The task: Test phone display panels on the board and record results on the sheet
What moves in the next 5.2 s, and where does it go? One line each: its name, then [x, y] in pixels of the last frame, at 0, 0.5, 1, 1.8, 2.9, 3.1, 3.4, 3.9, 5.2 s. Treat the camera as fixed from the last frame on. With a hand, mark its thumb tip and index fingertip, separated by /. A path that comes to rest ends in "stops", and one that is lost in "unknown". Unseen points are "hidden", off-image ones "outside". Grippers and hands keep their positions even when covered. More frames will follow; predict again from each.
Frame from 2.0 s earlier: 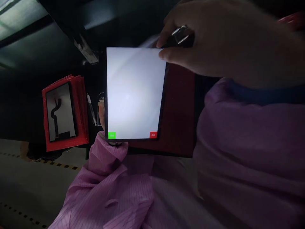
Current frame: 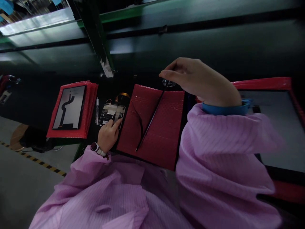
display panel with black ribbon cable: [152, 117] [156, 119] [154, 120] [151, 120] [145, 120] [145, 120] [145, 120] [147, 120] [153, 115]
red bubble-wrap sleeve: [152, 126] [152, 126] [152, 126] [152, 126] [152, 126] [152, 126] [152, 126] [152, 126] [157, 112]
orange flex test cable: [124, 95] [124, 95] [124, 95] [124, 95] [127, 102] [127, 102] [127, 102] hidden [120, 86]
left hand: [116, 126]/[121, 119] [126, 136]/[130, 129] [127, 135]/[131, 126] [126, 134]/[130, 125] [128, 105]/[127, 109] [128, 104]/[127, 109] [128, 104]/[126, 109] [120, 92]/[113, 76] unknown
right hand: [160, 74]/[162, 78] [168, 75]/[165, 79] unknown

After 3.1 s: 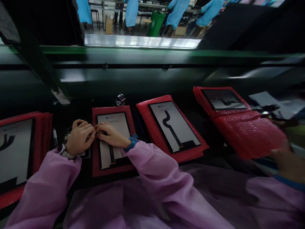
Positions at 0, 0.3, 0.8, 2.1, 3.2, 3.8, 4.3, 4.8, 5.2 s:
display panel with black ribbon cable: [113, 141] [113, 141] [115, 140] [118, 135] [4, 162] [8, 159] [14, 155] stops
display panel with black ribbon cable: [174, 126] [174, 126] [174, 126] [174, 126] [174, 126] [174, 126] [174, 126] [177, 125] [166, 151]
red bubble-wrap sleeve: [113, 142] [113, 142] [113, 142] [117, 134] [7, 162] [11, 159] [18, 155] stops
red bubble-wrap sleeve: [173, 127] [173, 127] [173, 127] [173, 127] [173, 127] [173, 127] [173, 127] [175, 126] [162, 152]
orange flex test cable: [92, 129] [92, 129] hidden [81, 115] stops
left hand: [94, 131]/[94, 136] [94, 131]/[94, 136] [83, 122]/[73, 109] unknown
right hand: [96, 135]/[98, 136] [95, 135]/[98, 136] [115, 112]/[112, 113] [130, 102]/[132, 103] [115, 113]/[113, 113] unknown

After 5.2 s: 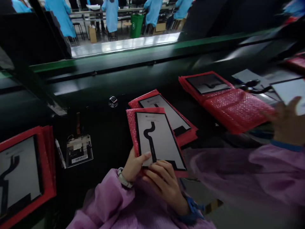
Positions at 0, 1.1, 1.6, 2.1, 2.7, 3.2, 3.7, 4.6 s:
display panel with black ribbon cable: [159, 140] [117, 133] stops
red bubble-wrap sleeve: [155, 142] [115, 136] stops
orange flex test cable: [78, 123] [78, 123] [79, 119] [72, 122] [83, 120] [89, 124] [92, 128] [100, 134]
left hand: [152, 151]/[146, 142] [116, 156]/[110, 145] [85, 128]/[80, 121] [79, 120]/[71, 117] [86, 122]/[85, 120] [89, 124]/[93, 125] [92, 127]/[95, 132] [101, 136]/[100, 140]
right hand: [149, 174]/[144, 173] [135, 142]/[133, 137] [114, 118]/[113, 118] [110, 134]/[111, 127] [112, 136]/[107, 125] [109, 133]/[106, 117] [105, 137]/[104, 144] [105, 136]/[106, 141]

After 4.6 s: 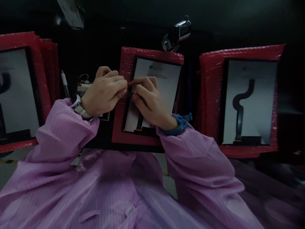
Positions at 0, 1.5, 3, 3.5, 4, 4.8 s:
display panel with black ribbon cable: [152, 96] [152, 96] [152, 96] [152, 96] [151, 98] [136, 88]
orange flex test cable: [125, 87] [126, 90] [107, 85] [107, 85] [107, 85] hidden
left hand: [126, 90]/[122, 97] [129, 91]/[123, 96] [101, 116]/[107, 105] [102, 116]/[107, 105] [115, 129]/[124, 123] [103, 88]/[110, 88]
right hand: [133, 94]/[130, 100] [133, 95]/[133, 101] [153, 80]/[141, 80] [154, 78]/[142, 78] [163, 118]/[166, 107] [135, 165]/[146, 111]

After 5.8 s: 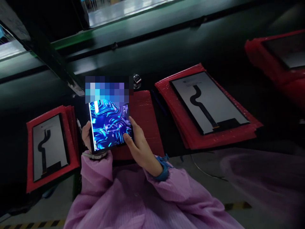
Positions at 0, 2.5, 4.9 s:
display panel with black ribbon cable: [109, 119] [121, 120] hidden
left hand: [89, 120]/[104, 114] [91, 128]/[104, 117] unknown
right hand: [124, 134]/[128, 117] [109, 137]/[108, 107] [110, 134]/[114, 94]

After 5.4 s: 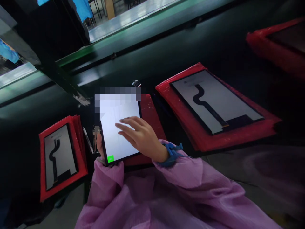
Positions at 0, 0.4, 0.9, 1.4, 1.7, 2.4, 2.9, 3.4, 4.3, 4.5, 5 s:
display panel with black ribbon cable: hidden [130, 128] [146, 134] [147, 134] [155, 133] [145, 122] [141, 128] stops
orange flex test cable: hidden [109, 119] [109, 119] [109, 119] [109, 119] [109, 119] [117, 119] [119, 120] [117, 127] [119, 128] [119, 129]
right hand: [121, 133]/[116, 126] [130, 96]/[127, 83] [139, 93]/[137, 89] [140, 93]/[138, 89] [151, 95]/[149, 81] [151, 94]/[149, 87] [129, 113]/[135, 113] [124, 125]/[121, 118] [119, 132]/[124, 132] [123, 131]/[124, 133] [121, 130]/[124, 132]

